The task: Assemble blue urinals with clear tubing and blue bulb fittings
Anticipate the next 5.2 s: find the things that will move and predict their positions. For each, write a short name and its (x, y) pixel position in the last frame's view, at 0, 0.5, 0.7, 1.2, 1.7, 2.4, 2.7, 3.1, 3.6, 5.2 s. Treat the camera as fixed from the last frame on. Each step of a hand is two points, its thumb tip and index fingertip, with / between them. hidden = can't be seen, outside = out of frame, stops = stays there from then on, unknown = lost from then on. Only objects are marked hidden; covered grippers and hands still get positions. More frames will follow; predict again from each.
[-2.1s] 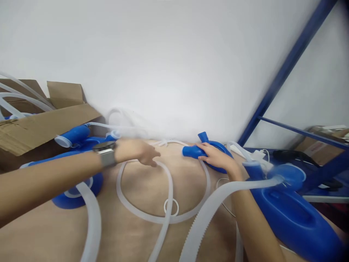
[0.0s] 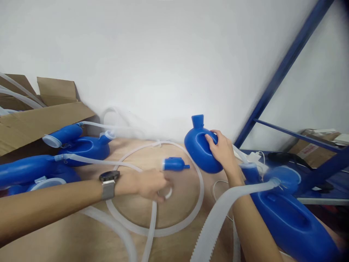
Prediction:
blue urinal bottle: (203, 149) (184, 180) (180, 173) (180, 173) (181, 174) (180, 181) (181, 181) (181, 182) (186, 177) (189, 175)
white plastic ring: (166, 191) (153, 148) (155, 156) (154, 159) (156, 162) (156, 174) (158, 174) (160, 170) (162, 165) hidden
clear corrugated tube with cap: (155, 233) (155, 233) (155, 233) (155, 233) (155, 233) (155, 233) (155, 233) (155, 233) (155, 233) (152, 210)
left hand: (163, 202)/(167, 193) (149, 151)/(151, 146) (154, 162)/(158, 151) (156, 167)/(159, 156) (155, 169)/(162, 157) (158, 143)/(164, 152) (160, 148)/(163, 152) (171, 150)/(175, 153) (173, 146)/(174, 142) (173, 140)/(174, 146)
right hand: (207, 134)/(208, 130) (174, 168)/(170, 161) (174, 167)/(170, 158) (173, 166)/(171, 158) (174, 168)/(171, 160) (175, 175)/(176, 169) (175, 175)/(175, 169) (175, 177)/(174, 169) (180, 170)/(179, 164) (179, 159)/(180, 156)

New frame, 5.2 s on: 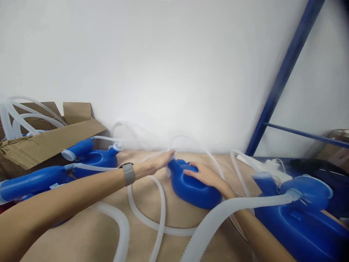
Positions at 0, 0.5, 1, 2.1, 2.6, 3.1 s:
blue urinal bottle: (195, 186) (196, 187) (194, 185) (194, 188) (195, 193) (196, 193)
clear corrugated tube with cap: (156, 226) (158, 227) (161, 233) (164, 236) (160, 234) (160, 233)
left hand: (176, 150)/(178, 156) (174, 157)/(173, 161) (170, 159)/(174, 158) (169, 157)/(174, 163) (175, 155)/(177, 159) (179, 167)/(176, 165)
right hand: (183, 169)/(186, 166) (183, 171)/(185, 167) (183, 172)/(186, 171) (182, 175)/(184, 171) (180, 172)/(184, 172) (179, 169)/(178, 171)

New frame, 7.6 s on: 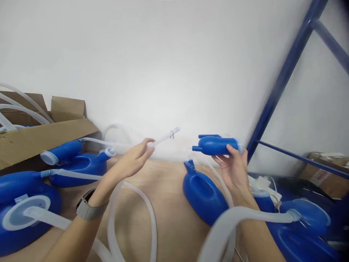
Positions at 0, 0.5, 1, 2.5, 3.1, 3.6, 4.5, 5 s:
blue bulb fitting: (217, 146) (216, 147) (216, 148) (208, 168) (202, 170) (206, 167) (201, 166) (217, 152)
clear corrugated tube with cap: (112, 218) (107, 220) (109, 219) (119, 224) (112, 184) (116, 188) (116, 188) (118, 177)
left hand: (154, 146)/(156, 143) (152, 153)/(158, 152) (154, 154)/(159, 153) (167, 167)/(169, 165) (178, 177)/(173, 176) (175, 173)/(168, 182) (183, 177)/(173, 173) (171, 158)/(170, 160)
right hand: (226, 144)/(234, 146) (222, 148)/(229, 138) (221, 148)/(228, 137) (201, 181)/(220, 165) (206, 164)/(203, 163) (203, 176)/(213, 159) (201, 159)/(206, 160) (221, 149)/(226, 148)

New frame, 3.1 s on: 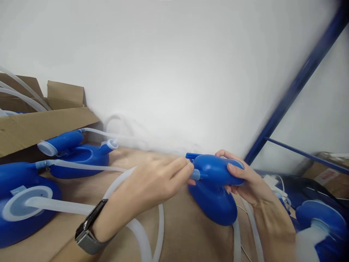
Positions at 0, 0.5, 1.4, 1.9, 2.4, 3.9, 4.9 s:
blue bulb fitting: (216, 170) (223, 167) (215, 165) (234, 150) (231, 154) (224, 163) (230, 160)
clear corrugated tube with cap: (117, 183) (121, 187) (121, 185) (123, 172) (110, 175) (122, 180) (119, 183)
left hand: (193, 178)/(185, 175) (189, 173)/(180, 181) (195, 176)/(183, 170) (183, 155)/(180, 157) (183, 150)/(186, 164) (200, 164)/(190, 186) (196, 158)/(189, 179)
right hand: (223, 163)/(215, 161) (221, 178)/(231, 158) (218, 157)/(220, 158) (242, 147)/(244, 146) (235, 156)/(239, 147) (218, 172)/(232, 153) (223, 165)/(237, 149)

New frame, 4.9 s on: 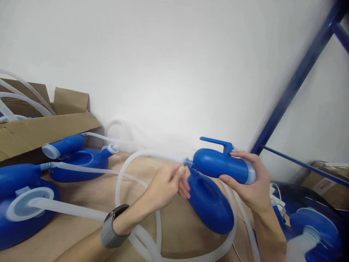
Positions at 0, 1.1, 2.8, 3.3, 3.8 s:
blue bulb fitting: (222, 165) (224, 170) hidden (245, 152) (234, 158)
clear corrugated tube with cap: (118, 186) (117, 187) hidden (158, 211) (187, 234)
left hand: (191, 163)/(185, 184) (181, 170)/(181, 171) unknown
right hand: (216, 170)/(229, 156) (221, 176)/(231, 157) unknown

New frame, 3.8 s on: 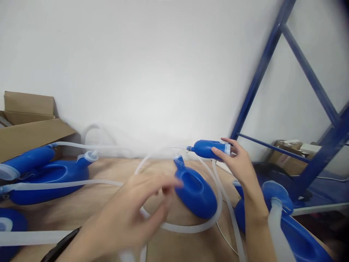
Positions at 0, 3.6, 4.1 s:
blue bulb fitting: (210, 149) (192, 143) (192, 143)
clear corrugated tube with cap: (174, 228) (153, 179) (153, 179)
assembled blue urinal with tube and bulb: (284, 226) (232, 193) (205, 171)
right hand: (211, 147)/(221, 138) (226, 192)/(244, 197) (200, 193)/(205, 180)

